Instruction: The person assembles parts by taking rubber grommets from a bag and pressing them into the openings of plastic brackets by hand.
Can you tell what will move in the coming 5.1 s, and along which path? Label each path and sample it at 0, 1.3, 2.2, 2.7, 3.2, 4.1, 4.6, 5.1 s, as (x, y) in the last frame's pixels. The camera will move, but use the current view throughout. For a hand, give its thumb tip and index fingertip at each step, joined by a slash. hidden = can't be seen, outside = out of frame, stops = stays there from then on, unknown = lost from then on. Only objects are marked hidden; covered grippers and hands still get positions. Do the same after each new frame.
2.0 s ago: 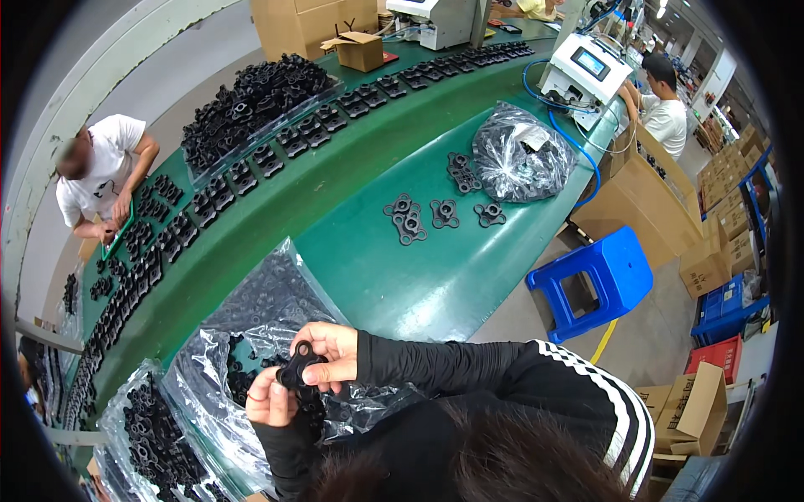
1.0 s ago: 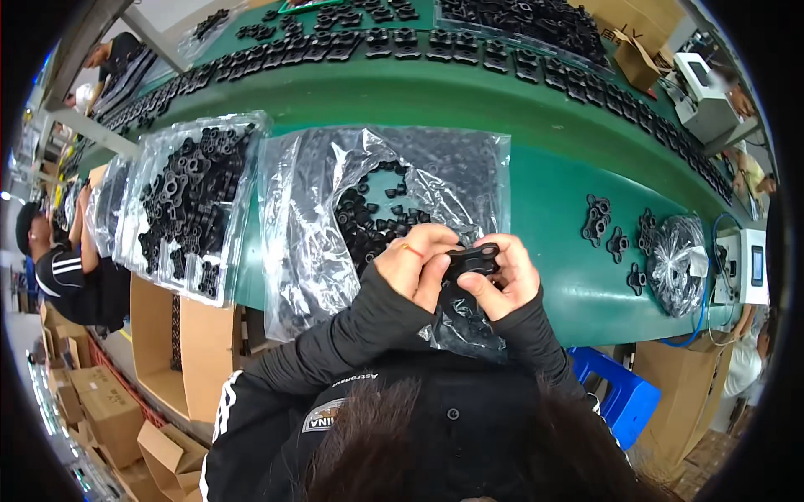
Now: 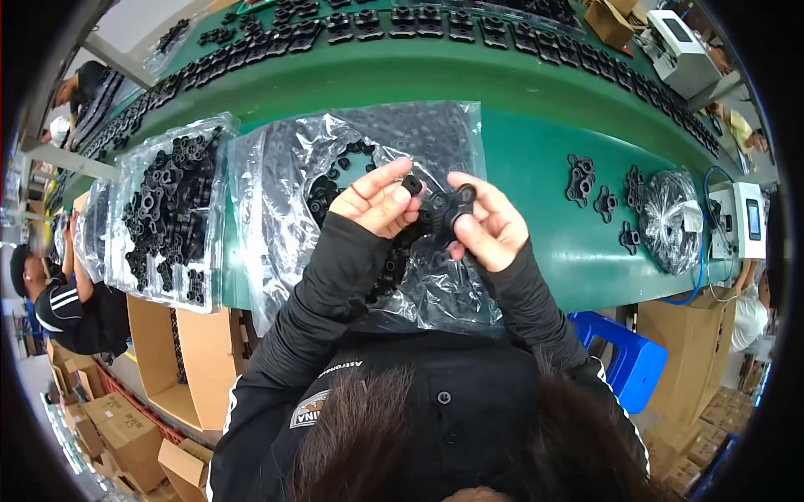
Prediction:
black plastic bracket: (446, 213) (451, 237) (447, 233) (466, 219) (454, 232) (456, 238) (455, 222) (494, 196)
black rubber grommet: (411, 184) (440, 228) hidden hidden hidden hidden hidden hidden
black rubber grommet: hidden hidden hidden hidden (421, 205) (442, 228) hidden hidden
left hand: (406, 195)/(409, 175) (426, 237)/(433, 222) (412, 229)/(422, 215) (380, 215)/(381, 197) (416, 211)/(422, 195) (440, 246)/(442, 219) (420, 239)/(419, 200) (372, 218)/(375, 201)
right hand: (464, 221)/(458, 180) (460, 251)/(459, 219) (440, 257)/(449, 224) (479, 219)/(466, 207) (468, 235)/(455, 203) (465, 258)/(463, 212) (453, 247)/(460, 197) (507, 199)/(491, 183)

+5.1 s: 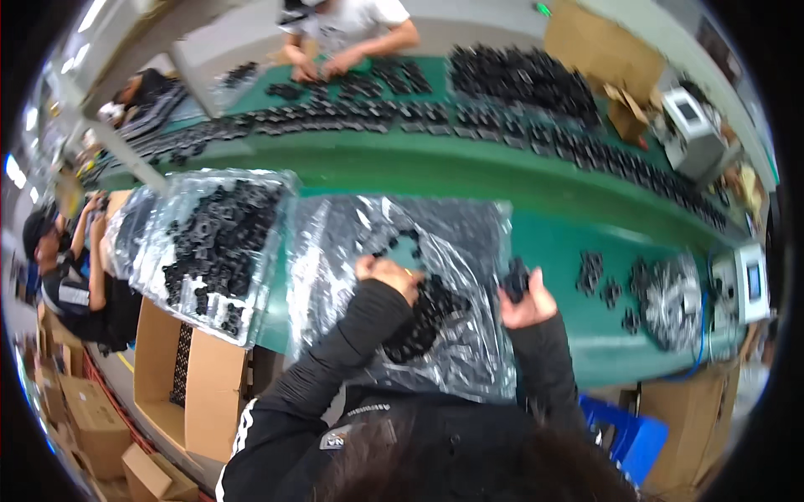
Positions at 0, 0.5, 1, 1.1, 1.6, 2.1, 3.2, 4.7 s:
black plastic bracket: (516, 280) (517, 281) (382, 240) (277, 198) hidden hidden hidden hidden
black plastic bracket: (587, 281) (587, 281) (590, 282) (591, 282) (593, 283) (536, 284) (473, 298) (633, 260)
black rubber grommet: hidden hidden hidden hidden hidden (428, 270) (436, 283) (388, 272)
left hand: (409, 289)/(414, 274) (440, 286)/(445, 276) (365, 248)/(366, 248) (271, 215)/(275, 215) (273, 210)/(279, 206) (419, 278)/(425, 256) (425, 294)/(430, 283) (387, 281)/(373, 276)
right hand: (527, 283)/(515, 269) (543, 275)/(527, 262) (579, 273)/(595, 258) (589, 279)/(604, 266) (583, 292)/(595, 284) (521, 290)/(524, 276) (463, 309)/(465, 285) (622, 263)/(633, 259)

